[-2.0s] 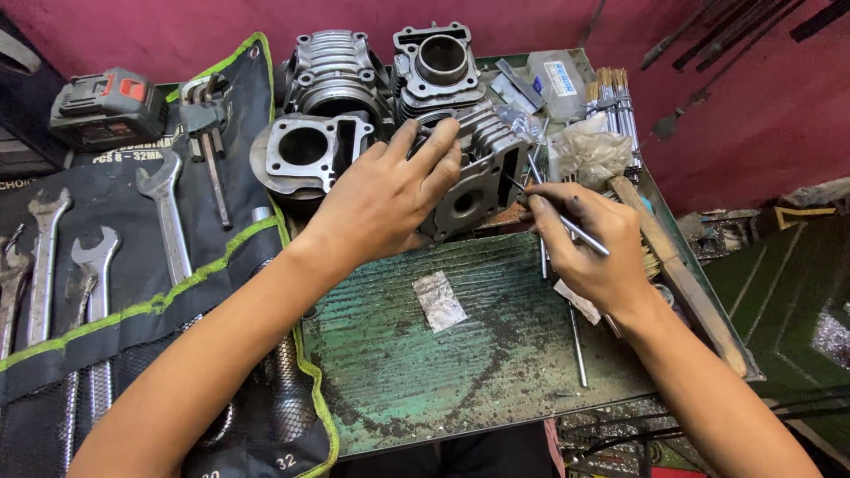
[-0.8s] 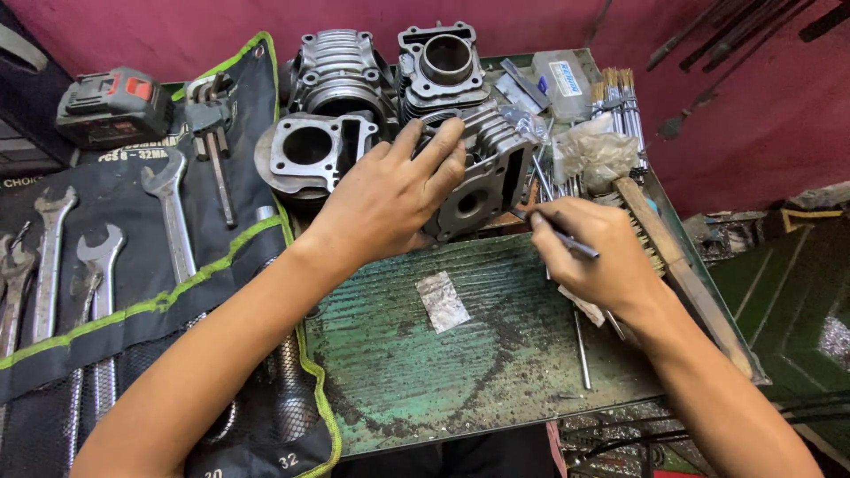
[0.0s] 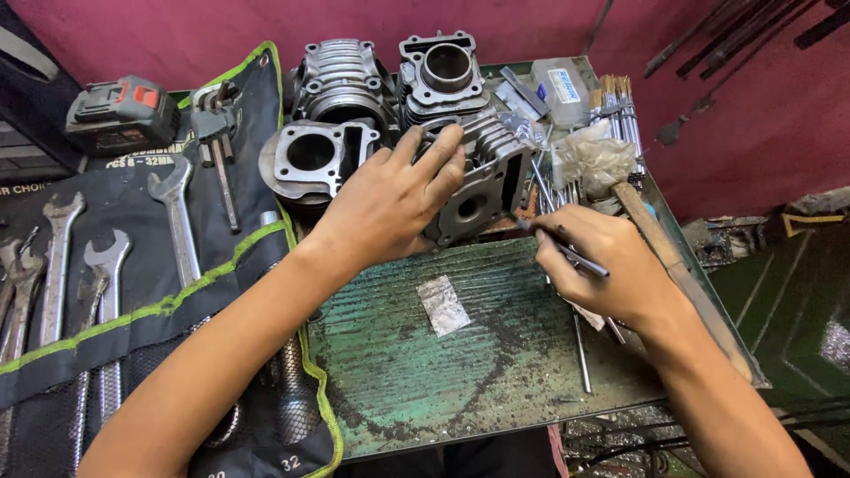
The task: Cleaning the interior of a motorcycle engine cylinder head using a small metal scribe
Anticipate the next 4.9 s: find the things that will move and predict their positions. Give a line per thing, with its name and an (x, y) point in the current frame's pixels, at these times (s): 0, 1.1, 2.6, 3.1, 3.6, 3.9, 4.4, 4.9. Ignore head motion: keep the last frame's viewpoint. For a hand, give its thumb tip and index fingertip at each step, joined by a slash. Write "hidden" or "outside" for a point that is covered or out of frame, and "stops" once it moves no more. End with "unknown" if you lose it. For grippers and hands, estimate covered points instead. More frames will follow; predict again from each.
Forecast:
thin metal-handled cleaning tool: (560, 247) (559, 243) (551, 239) (554, 237) (548, 238) (553, 236) (570, 240) (639, 222)
left hand: (427, 247)/(461, 152) (429, 247)/(459, 153) (429, 245)/(460, 153) (431, 248)/(461, 151) (428, 248)/(460, 154) (429, 247)/(462, 151) (430, 249)/(462, 152) (469, 223)/(463, 155)
right hand: (539, 242)/(530, 229) (534, 240)/(532, 222) (531, 229)/(538, 240) (530, 224)/(541, 240) (527, 232)/(526, 229) (533, 229)/(530, 219) (548, 226)/(546, 227) (645, 188)/(617, 197)

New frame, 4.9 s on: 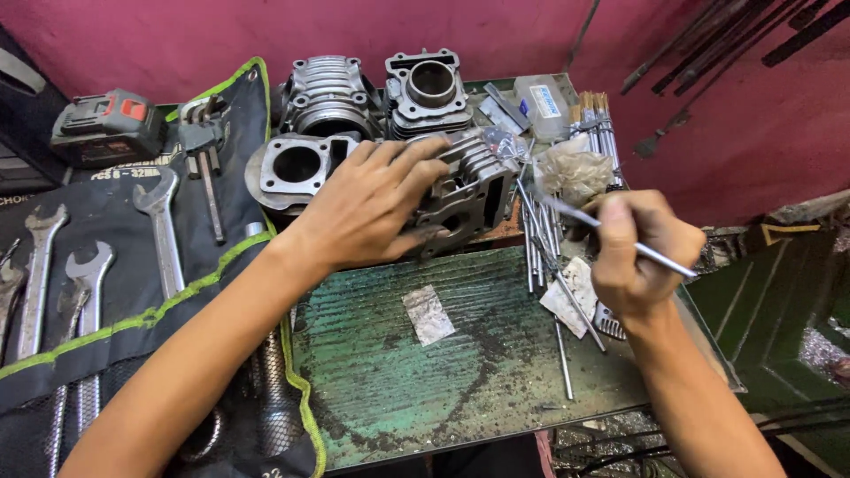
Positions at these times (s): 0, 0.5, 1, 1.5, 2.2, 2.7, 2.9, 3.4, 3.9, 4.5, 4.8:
finned aluminum cylinder head: (454, 190) (458, 197) (463, 200) (466, 202) (458, 199) (456, 199) (459, 200) (460, 210) (477, 219) (496, 205) (512, 200)
thin metal-handled cleaning tool: (611, 232) (623, 218) (631, 208) (632, 205) (645, 200) (637, 196) (635, 189) (623, 203) (622, 204) (638, 198) (660, 202)
left hand: (450, 234)/(444, 169) (452, 248)/(430, 136) (457, 255)/(439, 143) (446, 255)/(440, 142) (443, 257)/(433, 143) (439, 256)/(431, 142) (439, 256)/(435, 142) (424, 278)/(445, 161) (386, 214)/(482, 181) (437, 247)/(507, 135) (523, 208)/(488, 94)
right hand: (614, 199)/(590, 208) (595, 198)/(588, 184) (600, 188)/(577, 201) (615, 184)/(597, 214) (617, 181)/(590, 194) (617, 175)/(592, 194) (611, 169)/(598, 170) (612, 176)/(595, 179) (610, 175)/(594, 181) (628, 179)/(609, 177) (649, 179)/(627, 174)

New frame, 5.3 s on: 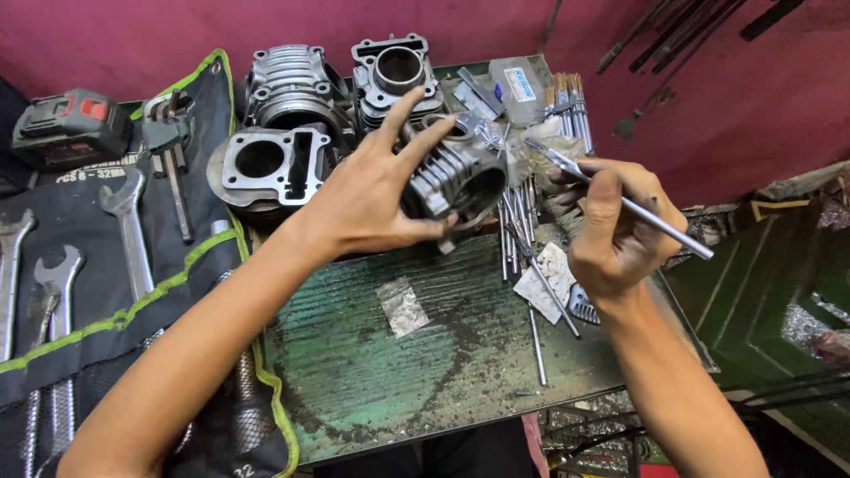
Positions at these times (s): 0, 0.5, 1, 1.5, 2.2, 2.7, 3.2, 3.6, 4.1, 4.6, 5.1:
finned aluminum cylinder head: (452, 179) (438, 175) (433, 167) (435, 164) (437, 161) (434, 166) stops
thin metal-handled cleaning tool: (618, 198) (530, 216) (498, 201) (478, 190) (475, 202) (480, 194) (480, 222) (501, 174) (489, 177) (493, 183) (507, 175)
left hand: (453, 230)/(451, 120) (426, 204)/(438, 93) (420, 203)/(430, 86) (417, 202)/(424, 83) (419, 200)/(425, 78) (417, 200)/(423, 78) (408, 190)/(421, 81) (413, 195)/(422, 85) stops
right hand: (606, 174)/(587, 167) (506, 204)/(502, 193) (473, 195)/(458, 169) (451, 186)/(437, 165) (454, 202)/(437, 175) (457, 188)/(444, 165) (454, 217)/(445, 200) (468, 160)/(452, 147) (453, 168)/(439, 158) (461, 167)/(450, 158) (468, 158)/(462, 148)

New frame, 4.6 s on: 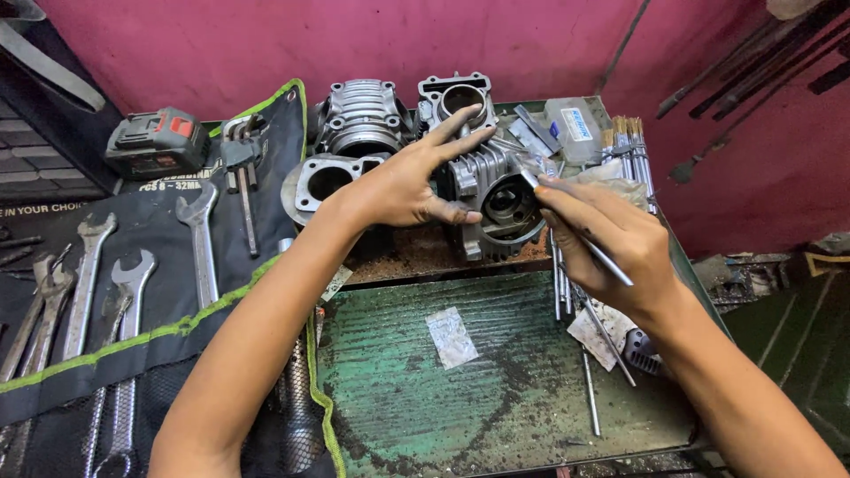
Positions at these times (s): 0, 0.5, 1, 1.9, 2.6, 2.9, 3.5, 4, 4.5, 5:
thin metal-handled cleaning tool: (574, 226) (588, 219) (589, 213) (583, 227) (552, 242) (571, 241) (568, 227) (587, 228) (564, 231) (549, 256)
left hand: (479, 230)/(494, 128) (480, 230)/(494, 126) (481, 229)/(494, 127) (480, 227)/(494, 124) (483, 221)/(494, 122) (483, 221)/(494, 122) (484, 218)/(494, 121) (479, 216)/(495, 129) (482, 219)/(498, 130) (483, 208)/(490, 128)
right hand: (541, 208)/(531, 198) (548, 199)/(544, 189) (550, 193)/(545, 186) (548, 213)/(539, 207) (522, 234)/(511, 222) (531, 240)/(524, 235) (541, 227)/(539, 214) (558, 226)/(560, 225) (544, 230)/(533, 219) (531, 257)/(516, 235)

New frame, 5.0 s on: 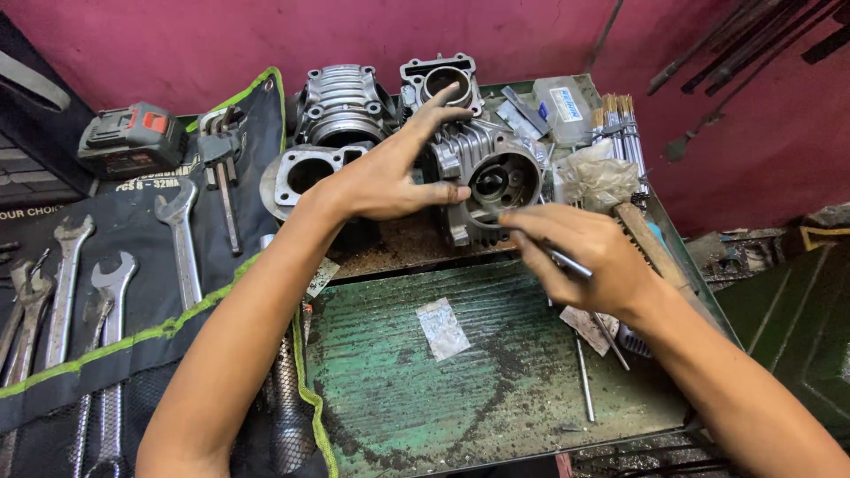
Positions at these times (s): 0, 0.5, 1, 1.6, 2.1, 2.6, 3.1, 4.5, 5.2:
thin metal-handled cleaning tool: (537, 244) (530, 225) (538, 210) (562, 227) (554, 227) (544, 230) (546, 230) (562, 221) (572, 203)
left hand: (466, 197)/(472, 113) (469, 182)/(468, 109) (466, 182)/(469, 109) (465, 182)/(467, 109) (464, 182)/(466, 111) (466, 183)/(465, 114) (466, 184)/(464, 118) (467, 192)/(469, 117) (464, 209)/(465, 129)
right hand: (518, 246)/(501, 224) (522, 234)/(508, 202) (530, 216)/(516, 183) (540, 216)/(534, 198) (537, 223)/(527, 208) (531, 230)/(523, 205) (533, 227)/(525, 206) (536, 210)/(532, 217) (551, 195)/(548, 212)

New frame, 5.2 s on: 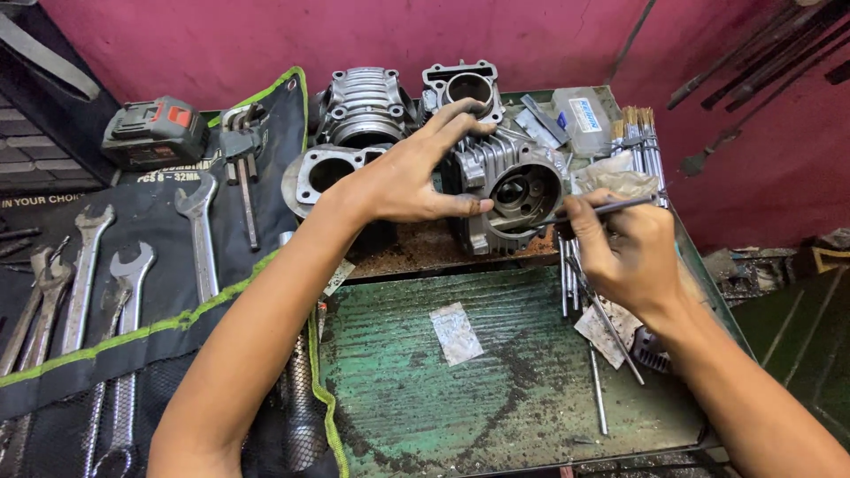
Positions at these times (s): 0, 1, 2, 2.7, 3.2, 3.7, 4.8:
thin metal-handled cleaning tool: (595, 211) (598, 222) (599, 207) (604, 200) (601, 203) (569, 208) (574, 223)
right hand: (574, 202)/(569, 219) (577, 210)/(570, 211) (567, 208)/(575, 206) (565, 194)/(570, 198) (565, 198)/(566, 201) (542, 203)/(547, 207) (539, 215)/(537, 215)

